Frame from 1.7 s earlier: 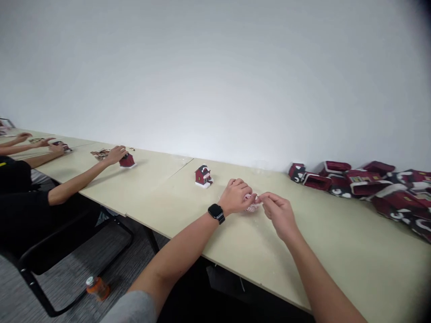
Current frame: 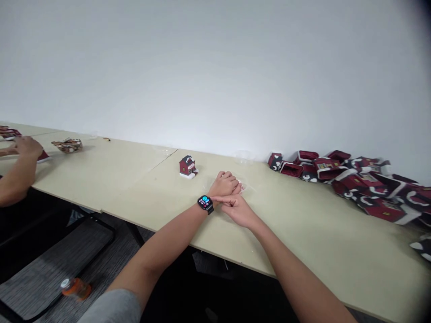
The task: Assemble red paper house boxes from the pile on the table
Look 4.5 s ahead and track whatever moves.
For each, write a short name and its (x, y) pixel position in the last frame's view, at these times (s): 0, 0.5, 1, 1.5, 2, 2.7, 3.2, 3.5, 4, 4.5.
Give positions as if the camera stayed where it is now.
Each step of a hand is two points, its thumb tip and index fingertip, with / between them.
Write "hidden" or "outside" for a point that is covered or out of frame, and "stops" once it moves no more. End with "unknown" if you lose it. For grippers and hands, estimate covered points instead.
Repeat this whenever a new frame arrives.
left hand: (240, 185)/(235, 191) (212, 168)/(210, 166) (223, 174)/(220, 178) (226, 179)/(222, 182) (223, 183)/(224, 177) (210, 168)/(213, 170) (213, 176)/(212, 177) stops
right hand: (223, 209)/(208, 200) (242, 183)/(242, 193) (249, 183)/(253, 181) (244, 187)/(245, 190) (244, 185)/(244, 182) (271, 176)/(267, 188) (269, 191)/(268, 185) (266, 192)/(265, 192) (260, 192)/(259, 194) (260, 192)/(257, 190)

